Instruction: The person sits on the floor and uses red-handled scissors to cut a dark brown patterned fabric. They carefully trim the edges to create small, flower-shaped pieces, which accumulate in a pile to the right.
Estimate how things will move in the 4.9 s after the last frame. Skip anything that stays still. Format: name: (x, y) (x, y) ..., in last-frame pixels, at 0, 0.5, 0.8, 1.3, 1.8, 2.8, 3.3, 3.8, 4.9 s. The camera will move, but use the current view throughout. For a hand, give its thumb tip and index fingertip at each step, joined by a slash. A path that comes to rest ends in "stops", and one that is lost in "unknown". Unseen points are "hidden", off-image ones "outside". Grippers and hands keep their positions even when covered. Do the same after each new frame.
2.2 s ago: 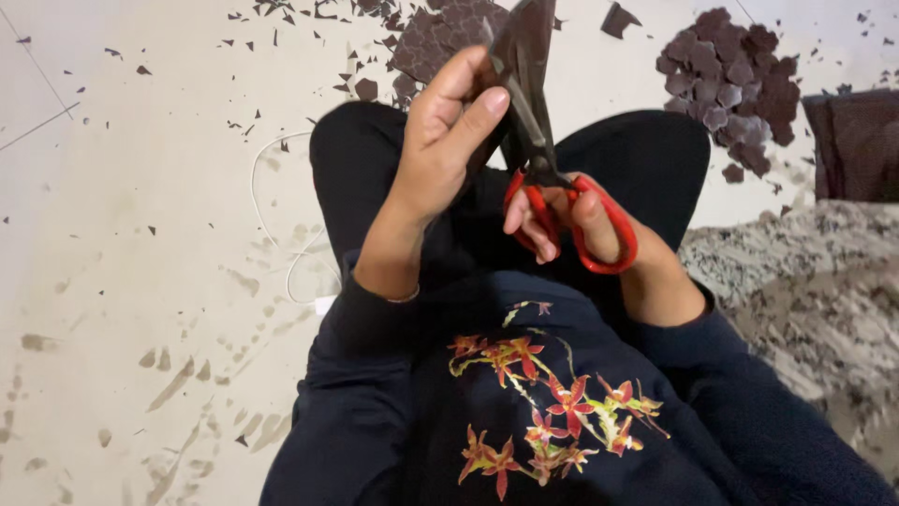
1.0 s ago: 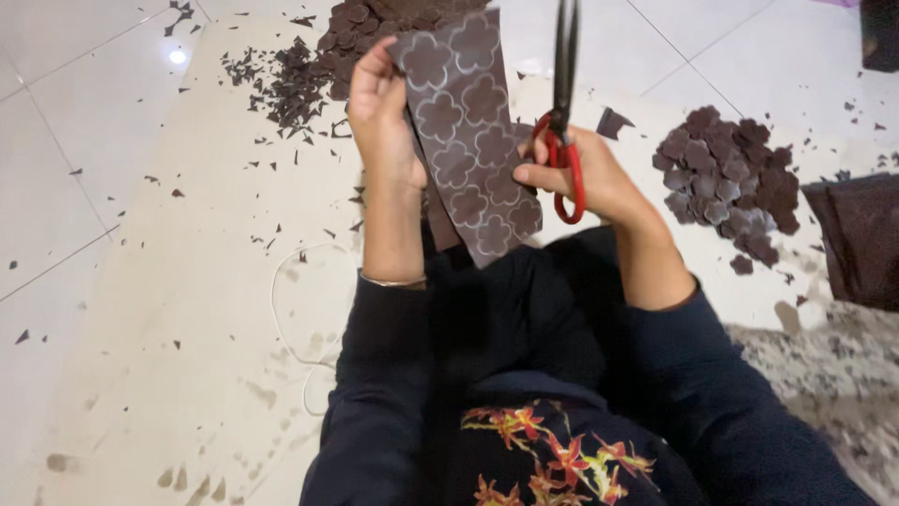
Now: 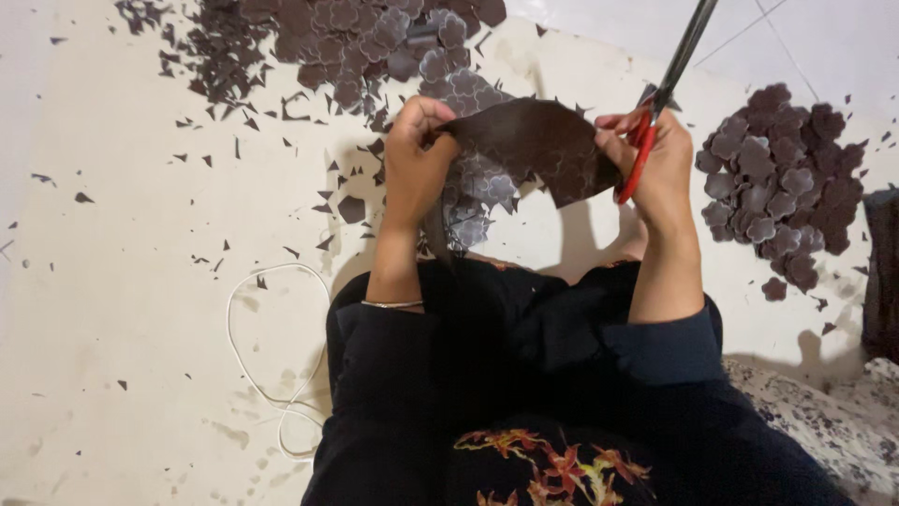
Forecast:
red-handled scissors: (656, 107) (654, 107) (586, 141) (518, 193) (521, 190) (526, 193) (523, 193) (565, 154) (688, 108)
brown flower-patterned fabric strip: (527, 145) (532, 140) (457, 108) (437, 84) (446, 83) (469, 89) (472, 90) (466, 99) (597, 118)
brown flower-patterned fabric sheet: (438, 225) (470, 227) (465, 229) (454, 214) (458, 219) (460, 225) (462, 229) (460, 223) (423, 146)
left hand: (449, 136)/(448, 116) (463, 140)/(449, 132) (459, 136)/(456, 131) (425, 125)/(439, 98) (441, 132)/(447, 105) (463, 144)/(461, 97) (459, 143)/(459, 93) (444, 142)/(449, 87) (403, 117)/(411, 102)
right hand: (602, 137)/(618, 129) (609, 129)/(627, 126) (567, 164)/(561, 165) (515, 212)/(521, 236) (514, 208)/(522, 229) (519, 208)/(529, 228) (517, 208)/(541, 236) (548, 173)/(541, 184) (630, 126)/(645, 120)

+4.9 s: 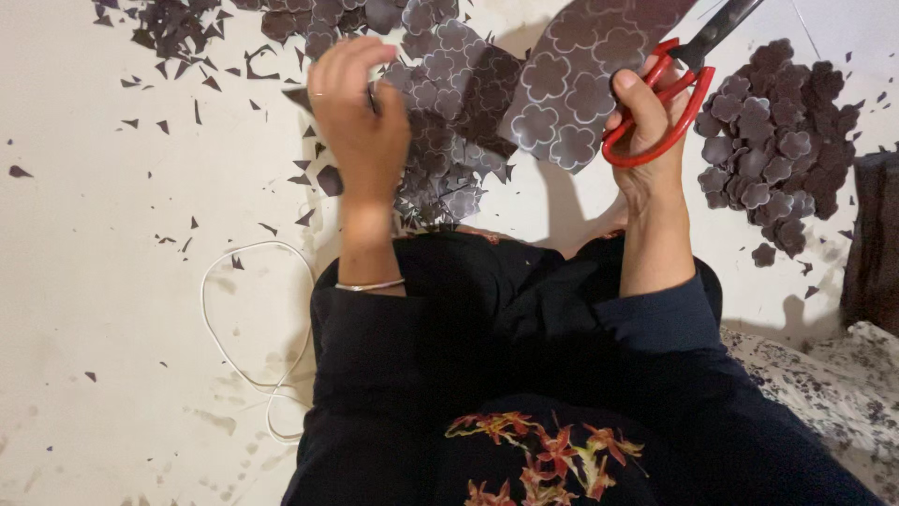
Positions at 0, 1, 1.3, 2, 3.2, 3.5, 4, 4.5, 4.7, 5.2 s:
red-handled scissors: (688, 56) (668, 59) (684, 61) (606, 74) (662, 66) (686, 73) (619, 74) (519, 129) (519, 127) (535, 109)
brown flower-patterned fabric strip: (590, 70) (527, 118) (533, 123) (460, 58) (478, 80) (477, 73) (412, 50) (364, 66) (378, 67) (391, 80)
left hand: (377, 74)/(385, 56) (481, 169)/(507, 91) (490, 171)/(504, 108) (469, 102)/(458, 52) (494, 133)/(491, 100) (489, 104)/(498, 115) (442, 77)/(455, 77) (430, 75)/(434, 65) (449, 82)/(453, 80) (463, 95)/(466, 86)
right hand: (626, 79)/(641, 71) (606, 83)/(617, 71) (615, 78)/(626, 72) (571, 94)/(561, 92) (593, 94)/(603, 76) (608, 88)/(626, 73) (592, 93)/(569, 80) (522, 162)/(496, 153) (523, 162)/(492, 150) (540, 142)/(499, 134)

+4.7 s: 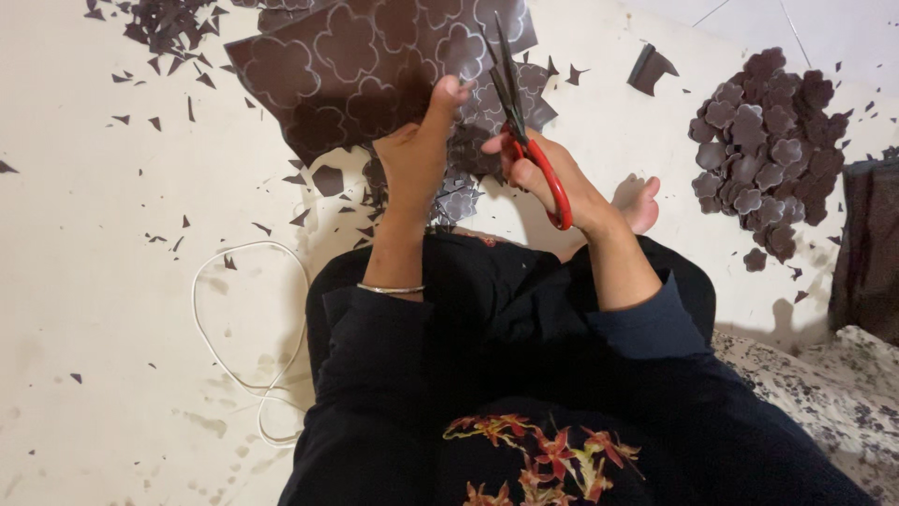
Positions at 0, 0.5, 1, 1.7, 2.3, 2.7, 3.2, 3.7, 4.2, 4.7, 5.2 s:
red-handled scissors: (517, 131) (533, 113) (540, 111) (541, 111) (558, 101) (551, 106) (551, 107) (550, 109) (557, 104) (561, 103) (571, 101)
brown flower-patterned fabric strip: (377, 67) (389, 81) (411, 95) (404, 91) (391, 84) (392, 83) (391, 85) (391, 85) (401, 83) (391, 80) (374, 71)
left hand: (448, 85)/(451, 82) (462, 97)/(465, 89) (476, 109)/(479, 94) (470, 109)/(475, 92) (456, 99)/(456, 90) (455, 102)/(451, 96) (455, 103)/(457, 101) (456, 104)/(453, 97) (463, 110)/(462, 104) (459, 108)/(459, 104) (444, 103)/(436, 95)
right hand: (521, 166)/(490, 153) (539, 146)/(497, 137) (561, 149)/(508, 150) (572, 149)/(528, 165) (597, 128)/(513, 134) (580, 148)/(510, 136) (589, 145)/(534, 154) (584, 146)/(543, 161) (608, 136)/(537, 155) (610, 140)/(556, 161) (617, 138)/(572, 167)

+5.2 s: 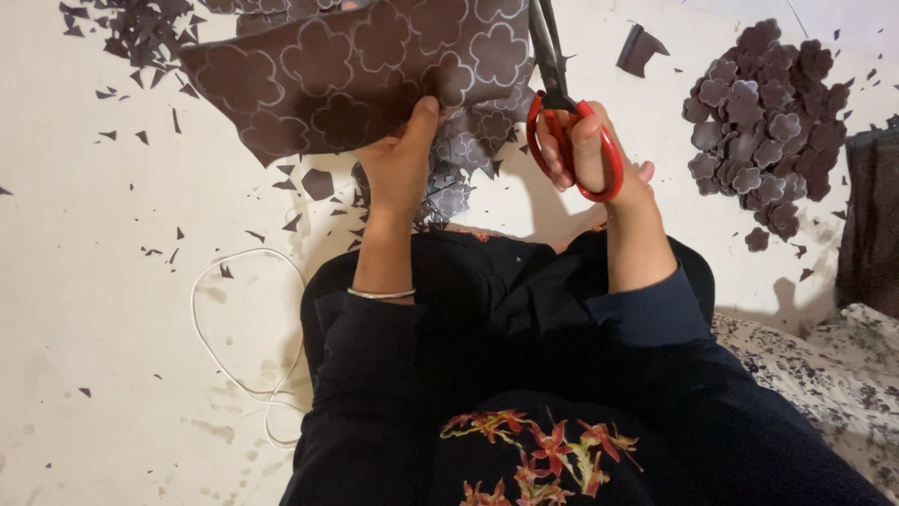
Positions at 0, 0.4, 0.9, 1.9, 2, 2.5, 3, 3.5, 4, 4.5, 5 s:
red-handled scissors: (556, 96) (573, 103) (560, 111) (554, 107) (559, 94) (566, 82) (561, 89) (590, 85) (603, 79) (516, 131) (506, 148)
brown flower-patterned fabric strip: (358, 73) (339, 60) (353, 53) (363, 54) (370, 59) (488, 105) (457, 81) (498, 87) (496, 73) (396, 44) (424, 51)
left hand: (431, 102)/(422, 94) (409, 105)/(395, 94) (433, 95)/(411, 78) (429, 97)/(412, 80) (428, 104)/(410, 80) (459, 99)/(428, 72) (464, 112)/(425, 57) (494, 106)/(481, 78) (505, 121)/(499, 64) (418, 79)/(371, 18) (445, 84)/(389, 19)
right hand: (603, 133)/(562, 161) (624, 139)/(594, 165) (610, 145)/(574, 166) (604, 125)/(560, 170) (601, 126)/(536, 148) (521, 123)/(525, 123) (509, 122)/(513, 116) (532, 111)/(540, 110) (542, 107)/(543, 115) (513, 166)/(501, 153) (520, 185)/(490, 172)

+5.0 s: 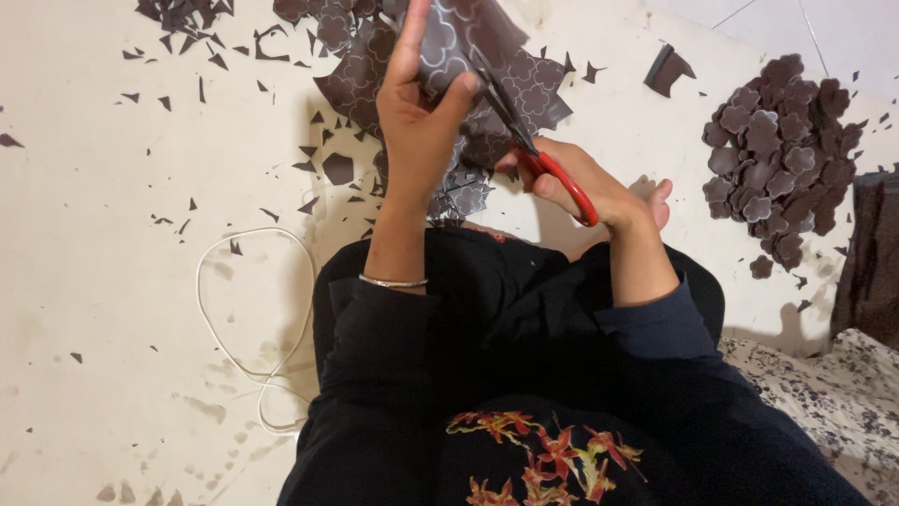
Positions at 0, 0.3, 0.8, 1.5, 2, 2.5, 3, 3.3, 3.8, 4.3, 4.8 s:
brown flower-patterned fabric strip: (457, 42) (462, 49) (461, 50) (449, 46) (442, 44) (432, 45) (433, 43) stops
left hand: (474, 77)/(425, 7) (486, 87)/(438, 10) (489, 86)/(433, 8) (474, 78)/(408, 5) (462, 77)/(404, 6) (453, 72)/outside (455, 70)/outside (453, 72)/(390, 1) (459, 72)/(393, 1) (460, 72)/(391, 6) (463, 75)/(393, 10)
right hand: (541, 183)/(508, 170) (551, 180)/(506, 183) (562, 177)/(527, 189) (564, 174)/(537, 188) (545, 176)/(548, 187) (548, 184)/(529, 191) (555, 175)/(544, 195) (557, 180)/(549, 200) (541, 168)/(537, 201) (541, 170)/(524, 201) (528, 160)/(522, 207)

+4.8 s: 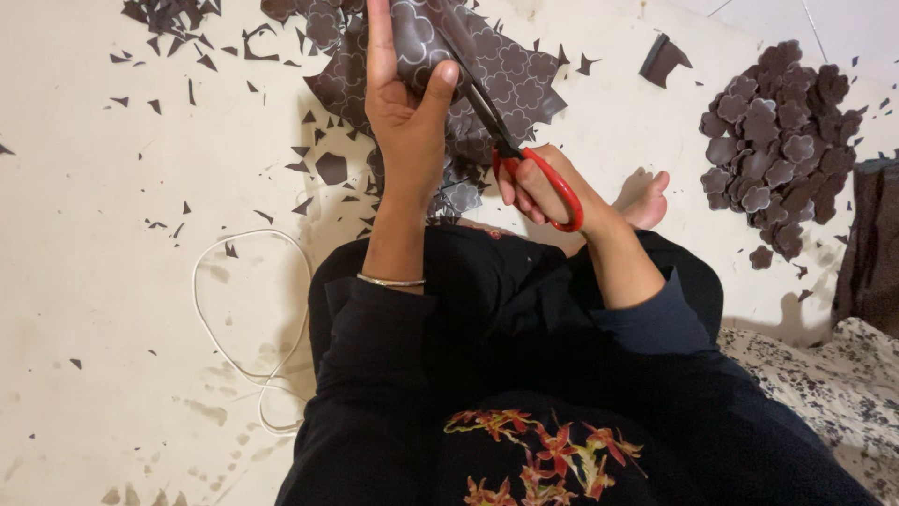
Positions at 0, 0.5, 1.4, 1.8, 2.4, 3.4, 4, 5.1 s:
red-handled scissors: (506, 146) (503, 146) (511, 136) (520, 135) stops
brown flower-patterned fabric strip: (428, 42) (435, 45) (450, 46) (451, 46) (450, 46) (450, 49) (464, 57) (466, 61)
left hand: (454, 69)/(381, 5) (460, 74)/(391, 5) (473, 80)/(416, 6) (474, 82)/(416, 5) (477, 87)/(425, 11) (479, 85)/outside (489, 96)/(417, 4) (479, 109)/(434, 8)
right hand: (523, 154)/(518, 201) (533, 162)/(515, 203) (539, 155)/(517, 194) (547, 156)/(532, 193) (551, 154)/(524, 187) (556, 152)/(534, 192) (559, 149)/(521, 192) (561, 135)/(529, 196)

